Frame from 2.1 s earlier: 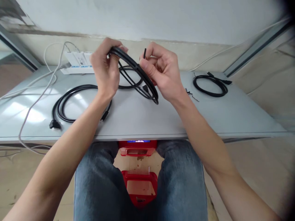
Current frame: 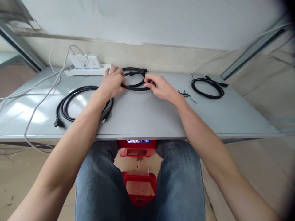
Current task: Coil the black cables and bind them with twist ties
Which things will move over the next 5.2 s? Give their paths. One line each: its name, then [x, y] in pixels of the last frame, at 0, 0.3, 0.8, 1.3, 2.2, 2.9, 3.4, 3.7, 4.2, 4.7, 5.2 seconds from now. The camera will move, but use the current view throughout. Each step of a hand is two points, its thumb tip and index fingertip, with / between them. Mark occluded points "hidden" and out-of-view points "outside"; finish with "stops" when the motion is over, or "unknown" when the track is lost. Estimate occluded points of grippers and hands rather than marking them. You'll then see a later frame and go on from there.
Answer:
black twist tie: hidden hidden [150, 88] [149, 85] [152, 87] [152, 81] [151, 82] [153, 85] stops
left hand: [127, 85]/[126, 86] [137, 95]/[133, 94] [142, 94]/[135, 96] stops
right hand: [140, 83]/[149, 85] [146, 84]/[148, 86] [150, 87]/[151, 84] [150, 88]/[147, 89] [151, 89]/[154, 83] [148, 85]/[149, 83] [150, 87]/[147, 86] [150, 85]/[148, 87] [152, 82]/[149, 85] [159, 83]/[155, 89] [154, 83]/[155, 87]

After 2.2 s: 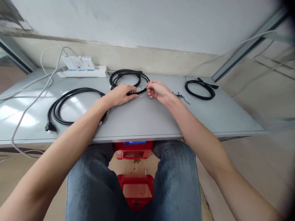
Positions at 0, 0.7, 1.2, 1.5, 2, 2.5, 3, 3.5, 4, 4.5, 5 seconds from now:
right hand: [147, 90]/[149, 85] [143, 87]/[144, 85] [145, 89]/[142, 87] [145, 87]/[143, 89] [147, 84]/[145, 87] [154, 85]/[150, 91] [149, 85]/[150, 89] [148, 87]/[150, 88] [143, 89]/[146, 89] [144, 89]/[145, 90] [144, 86]/[149, 89]

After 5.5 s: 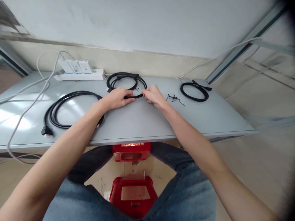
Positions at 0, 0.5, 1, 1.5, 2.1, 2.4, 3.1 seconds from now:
right hand: [142, 93]/[145, 93] [147, 85]/[145, 93] [146, 92]/[138, 95] [141, 94]/[142, 96] [141, 94]/[142, 97] [142, 93]/[142, 95] [141, 94]/[143, 95]

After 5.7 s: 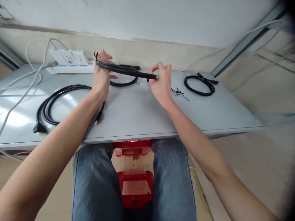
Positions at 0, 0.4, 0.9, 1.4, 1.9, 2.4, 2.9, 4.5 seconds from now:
coiled black cable: [127, 71] [130, 73] [132, 83] [126, 87] stops
black twist tie: [96, 56] [100, 62] [107, 73] hidden hidden hidden hidden hidden
black twist tie: hidden hidden hidden hidden hidden [173, 93] [175, 91] [142, 75]
left hand: [110, 43]/[110, 64] [118, 51]/[116, 62] [113, 65]/[114, 65] [117, 76]/[107, 73] [116, 78]/[109, 74] [115, 79]/[111, 74] stops
right hand: [146, 67]/[147, 71] [143, 67]/[148, 71] [146, 67]/[148, 73] [155, 77]/[155, 68] [172, 96]/[168, 90] [179, 93]/[171, 93] [181, 92]/[173, 88] [140, 70]/[144, 82]

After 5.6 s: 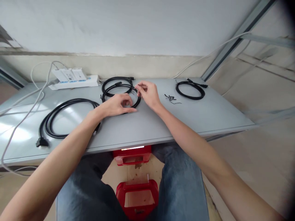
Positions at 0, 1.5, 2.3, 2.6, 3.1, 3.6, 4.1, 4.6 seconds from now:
coiled black cable: [122, 98] [117, 96] [116, 96] [115, 95] [115, 95] [115, 92] stops
black twist tie: [101, 97] [97, 93] stops
black twist tie: [136, 89] [135, 89] [133, 94] [130, 93] [132, 92] [132, 92] [132, 94] [131, 96]
left hand: [136, 109]/[130, 107] [130, 106]/[119, 105] [134, 101]/[128, 102] [127, 96]/[126, 101] [130, 95]/[128, 99] [129, 97]/[128, 95] [129, 97]/[130, 97] [128, 93]/[125, 99]
right hand: [130, 82]/[135, 91] [137, 90]/[141, 91] [135, 94]/[137, 95] [130, 95]/[134, 96] [127, 91]/[132, 97] [128, 90]/[128, 92] [124, 84]/[132, 92] [127, 99]/[124, 92]

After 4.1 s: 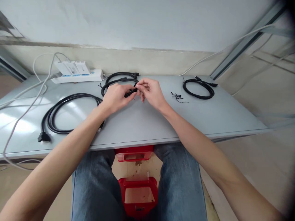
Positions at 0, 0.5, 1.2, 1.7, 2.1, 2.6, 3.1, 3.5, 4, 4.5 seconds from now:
right hand: [130, 80]/[137, 89] [131, 96]/[129, 88] [133, 85]/[130, 89] [133, 83]/[138, 90] [134, 84]/[140, 92] [133, 88]/[139, 96] [136, 93]/[139, 97] [135, 91]/[137, 96] [136, 90]/[140, 95] [137, 93]/[136, 96]

